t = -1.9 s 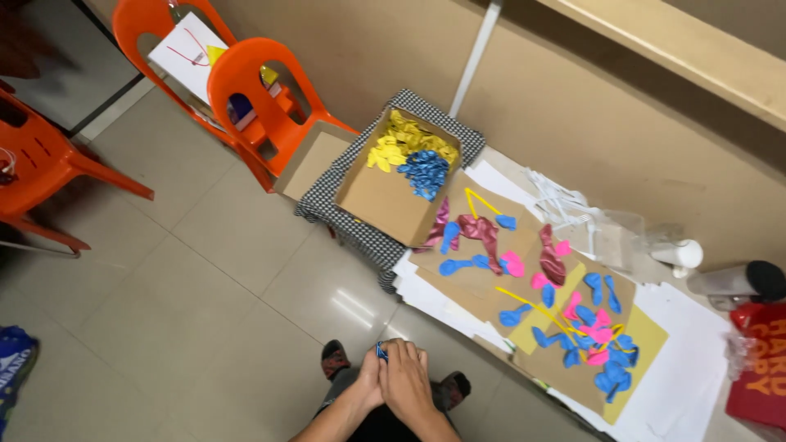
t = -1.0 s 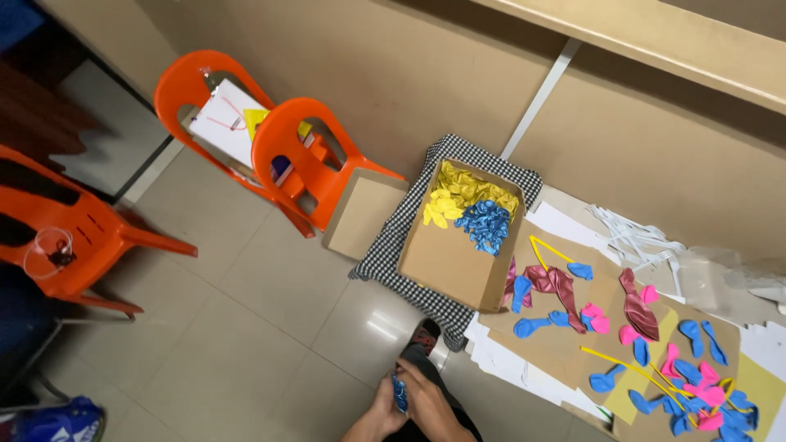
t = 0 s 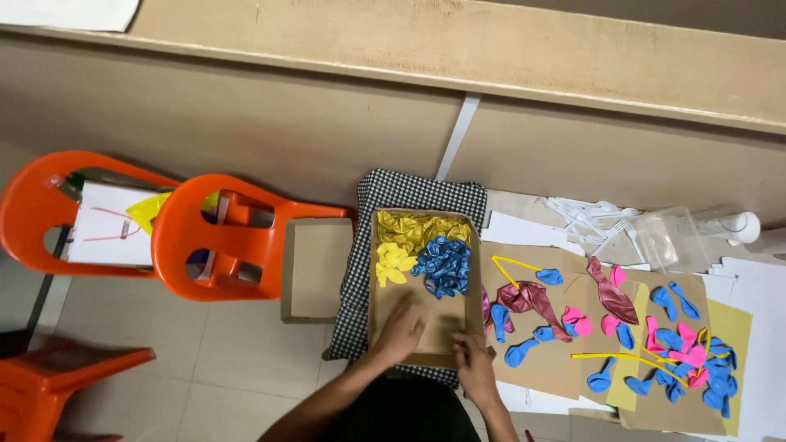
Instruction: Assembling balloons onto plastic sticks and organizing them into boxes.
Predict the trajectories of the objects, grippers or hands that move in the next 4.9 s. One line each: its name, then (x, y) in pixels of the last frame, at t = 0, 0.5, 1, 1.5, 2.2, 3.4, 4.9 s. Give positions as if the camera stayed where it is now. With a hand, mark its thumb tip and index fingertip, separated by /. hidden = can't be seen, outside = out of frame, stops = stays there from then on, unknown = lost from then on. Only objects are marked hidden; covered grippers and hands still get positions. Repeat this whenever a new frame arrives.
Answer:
small bunch of metallic blue balloons: (435, 306) (435, 285) (454, 273) hidden hidden hidden hidden
dark red metallic balloon: (613, 293) (613, 293) (613, 293) (613, 293) (613, 293) (613, 293) (569, 320)
left hand: (423, 318)/(421, 300) (390, 360)/(392, 354) (385, 366)/(387, 358) (385, 367)/(388, 359) (386, 370)/(388, 365) (612, 380)/(613, 377) (570, 386)/(573, 390)
right hand: (461, 344)/(457, 331) (440, 296)/(447, 282) (443, 291)/(453, 271) (398, 300)/(403, 276) (447, 295)/(448, 283) (635, 395)/(643, 364) (597, 344)/(585, 336)

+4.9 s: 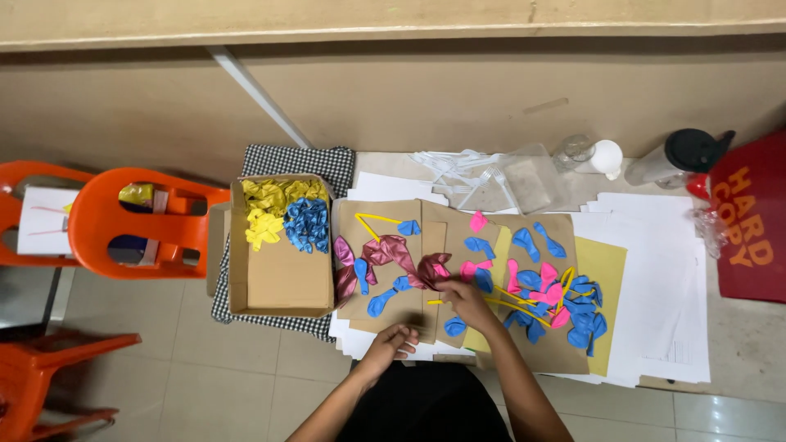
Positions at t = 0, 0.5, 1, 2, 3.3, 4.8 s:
dark red metallic balloon: (432, 269) (556, 271) (566, 275) stops
bunch of light blue balloons: hidden hidden (414, 321) hidden (384, 355) (353, 318)
left hand: (405, 330)/(413, 334) (382, 314)/(375, 295) (415, 316)/(413, 311) (376, 295)/(366, 283) (395, 331)/(392, 326) (346, 298)/(357, 307)
right hand: (450, 289)/(441, 282) (553, 295)/(556, 279) (524, 304)/(522, 292) (471, 319)/(476, 309) (397, 328)/(391, 316) (384, 333)/(389, 329)

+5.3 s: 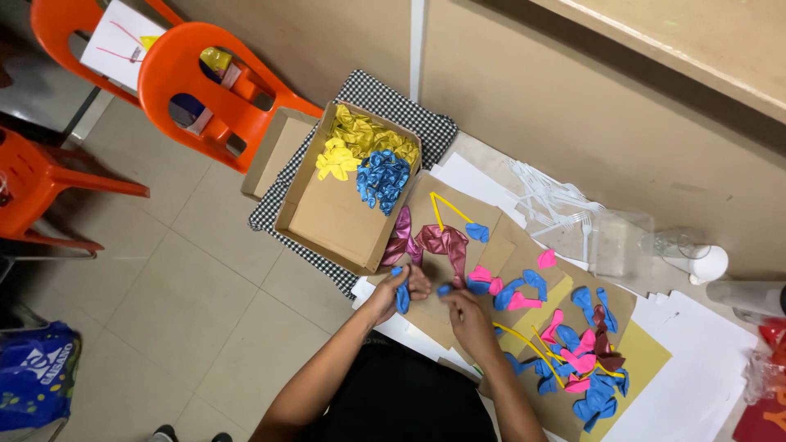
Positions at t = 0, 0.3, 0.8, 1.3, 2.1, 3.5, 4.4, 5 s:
bunch of light blue balloons: (402, 293) (435, 320) (420, 324) (441, 318) (441, 330) (468, 315) (483, 336) (453, 344)
left hand: (409, 265)/(421, 278) (441, 288)/(453, 310) (434, 300)/(427, 321) (460, 320)/(455, 312) (455, 333)/(454, 338) (470, 296)/(481, 287) (471, 335)/(488, 283) (464, 359)/(460, 353)
right hand: (453, 303)/(447, 296) (450, 313)/(444, 304) (488, 255)/(484, 239) (454, 334)/(456, 318) (458, 324)/(453, 312) (473, 325)/(478, 315) (481, 327)/(484, 319) (519, 298)/(525, 289)

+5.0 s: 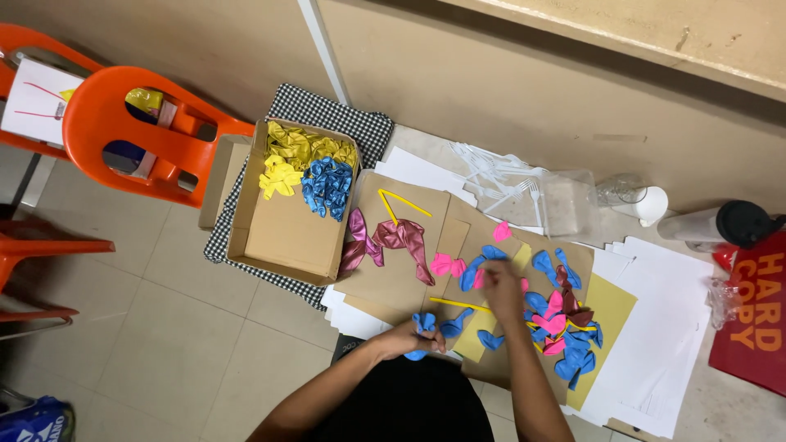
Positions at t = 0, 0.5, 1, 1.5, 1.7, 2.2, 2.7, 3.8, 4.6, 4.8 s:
bunch of light blue balloons: (422, 334) (405, 328) (426, 342) (398, 426) (398, 433) (437, 331) (463, 321) (315, 373) (273, 230) (267, 184)
left hand: (436, 347)/(430, 341) (422, 331)/(411, 330) (433, 368)/(426, 341) outside outside (439, 347)/(439, 340) (462, 334)/(456, 323) (305, 364)/(318, 362) (240, 213)/(252, 213) (237, 206)/(251, 205)
right hand: (479, 277)/(484, 267) (490, 267)/(484, 255) (460, 361)/(457, 351) outside/(392, 437) outside/(392, 439) (476, 396)/(476, 387) (511, 356)/(506, 348) (289, 370)/(287, 352) (267, 217)/(268, 218) (258, 185)/(265, 176)

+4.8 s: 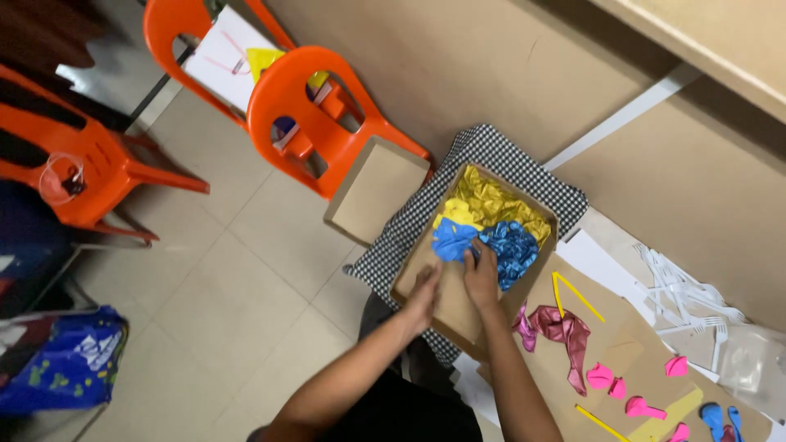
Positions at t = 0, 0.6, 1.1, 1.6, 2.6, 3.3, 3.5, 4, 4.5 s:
left hand: (437, 267)/(438, 262) (424, 287)/(423, 276) (421, 293)/(422, 285) (418, 297)/(418, 291) (414, 305)/(421, 298) (465, 415)/(478, 420) outside outside outside
right hand: (466, 252)/(472, 242) (466, 237)/(462, 218) (451, 282)/(456, 273) (449, 288)/(454, 281) (437, 286)/(445, 273) (485, 433)/(503, 411) outside outside outside

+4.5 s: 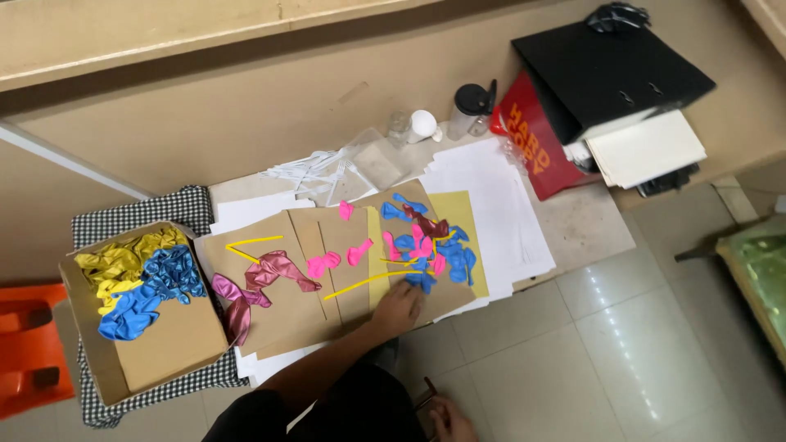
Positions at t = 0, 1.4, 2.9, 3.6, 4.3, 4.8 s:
bunch of light blue balloons: hidden (430, 264) (432, 327) (432, 294) (428, 299) (473, 288)
left hand: (416, 309)/(417, 300) (437, 280)/(436, 271) (430, 320)/(435, 315) (424, 287)/(433, 283) (423, 290)/(434, 289) (466, 278)/(474, 282)
right hand: (438, 410)/(438, 400) (483, 281)/(482, 277) (433, 283)/(424, 278) (453, 288)/(451, 288) (473, 220)/(467, 215) (481, 280)/(475, 275)

